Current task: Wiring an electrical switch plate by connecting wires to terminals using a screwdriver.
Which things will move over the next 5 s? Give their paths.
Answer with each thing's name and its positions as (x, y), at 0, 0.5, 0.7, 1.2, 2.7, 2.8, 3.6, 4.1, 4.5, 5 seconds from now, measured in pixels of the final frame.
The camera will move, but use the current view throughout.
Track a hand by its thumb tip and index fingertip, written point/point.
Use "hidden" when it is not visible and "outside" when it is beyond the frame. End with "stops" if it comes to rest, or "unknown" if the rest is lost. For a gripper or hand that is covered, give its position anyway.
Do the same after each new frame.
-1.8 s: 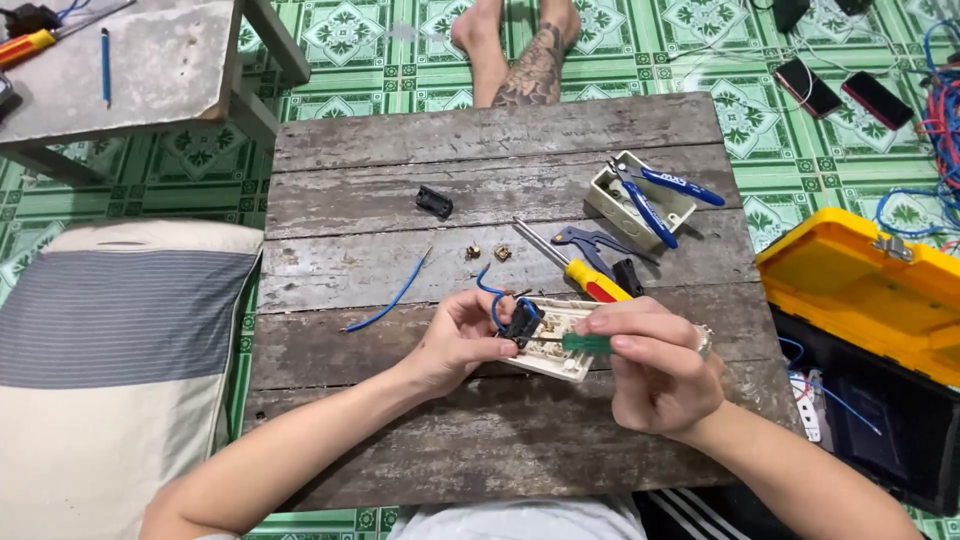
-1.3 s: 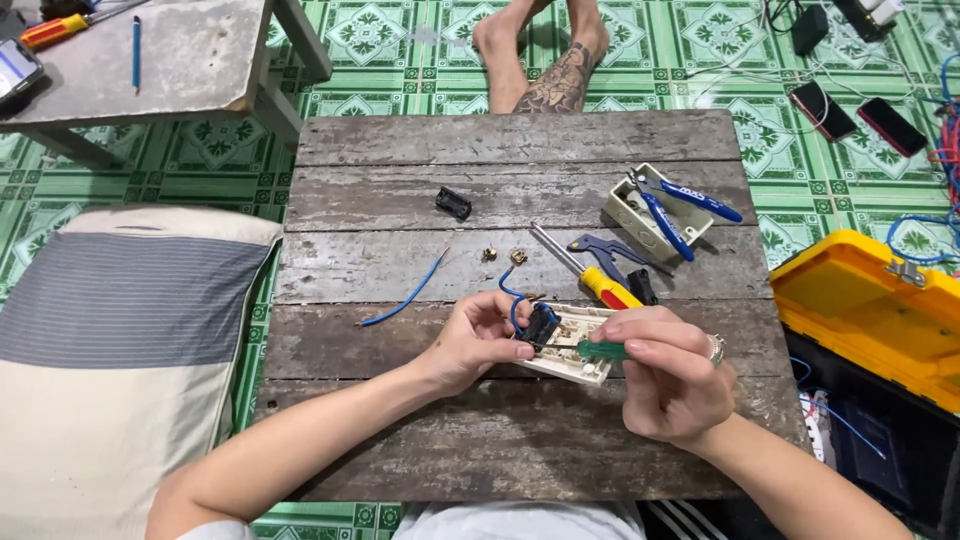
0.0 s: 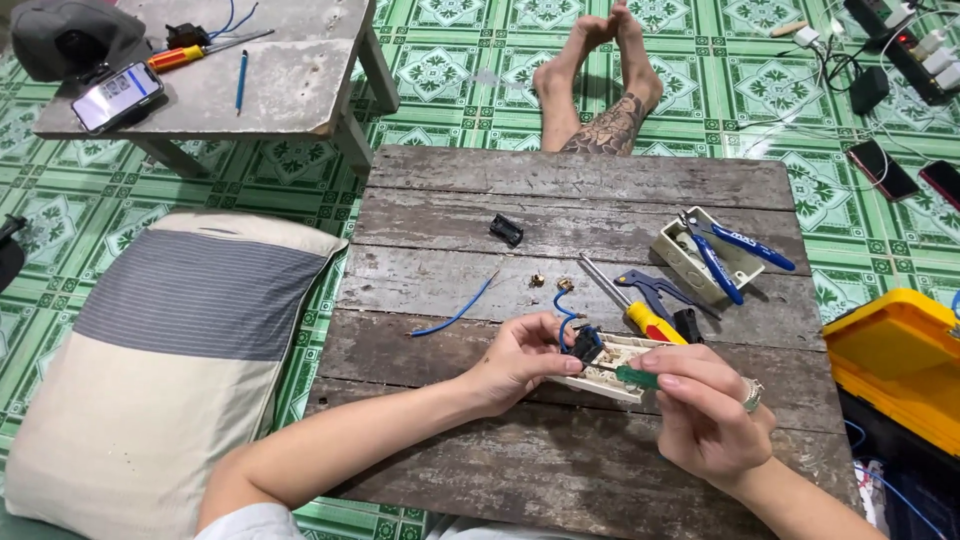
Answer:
green-handled screwdriver: (631, 376) (629, 369) (625, 369) (628, 366) (630, 375) (631, 376) (635, 377) (633, 379) (627, 383) (618, 410)
left hand: (571, 369)/(563, 343) (570, 363)/(562, 344) (568, 358)/(562, 338) (570, 361)/(560, 338) (569, 364)/(559, 344) (569, 366)/(558, 345) (551, 342)/(557, 338) stops
right hand: (655, 387)/(670, 381) (642, 380)/(656, 367) (637, 384)/(651, 373) (643, 377)/(653, 363) (644, 389)/(658, 377) (645, 387)/(660, 373) (660, 392)/(674, 387) (654, 393)/(665, 390) (632, 395)/(639, 404) (613, 442)/(612, 434)

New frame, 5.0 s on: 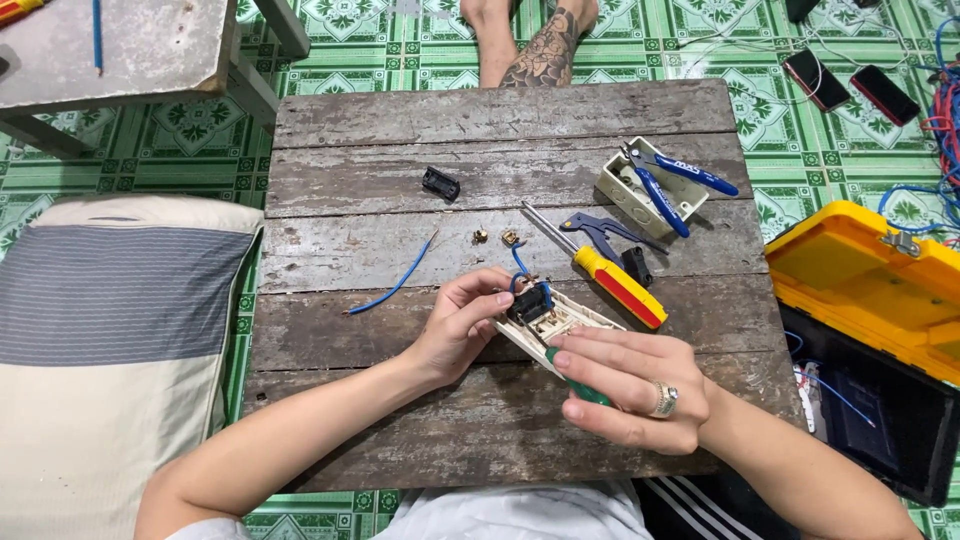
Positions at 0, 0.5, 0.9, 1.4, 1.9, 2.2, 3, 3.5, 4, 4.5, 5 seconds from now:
white switch plate with black switch and blue wires: (552, 326) (552, 331) (553, 332) (554, 325) (552, 324) (551, 316) (513, 248) (514, 256) stops
green-handled screwdriver: (569, 375) (572, 366) (571, 369) (571, 363) (572, 368) (560, 342) (556, 276) (564, 276) stops
left hand: (506, 302)/(511, 294) (509, 304)/(514, 296) (509, 305)/(516, 295) (513, 303)/(516, 297) (510, 303)/(515, 295) (507, 304)/(507, 293) (487, 270)/(496, 252) (510, 292)/(503, 263) (509, 289)/(501, 270) stops
right hand: (566, 408)/(563, 403) (577, 404)/(576, 399) (581, 411)/(575, 402) (577, 391)/(576, 388) (565, 388)/(564, 388) (576, 366)/(570, 361) (582, 274)/(568, 270) (596, 276)/(568, 270) stops

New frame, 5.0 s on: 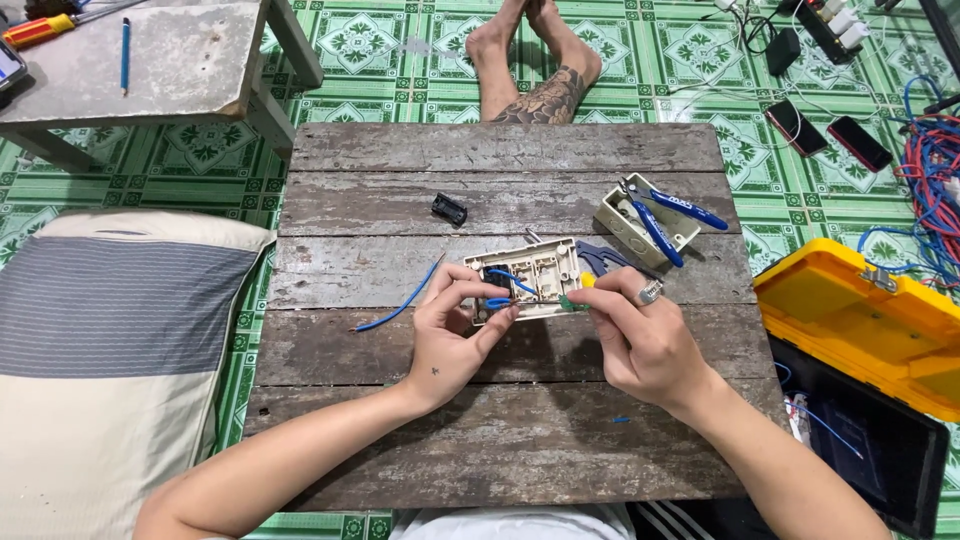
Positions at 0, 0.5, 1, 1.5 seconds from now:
green-handled screwdriver: (570, 301) (576, 307) (575, 311) (587, 312)
right hand: (600, 303)/(570, 298) (581, 310)/(569, 299) (578, 312)/(568, 305) (589, 315)/(588, 303)

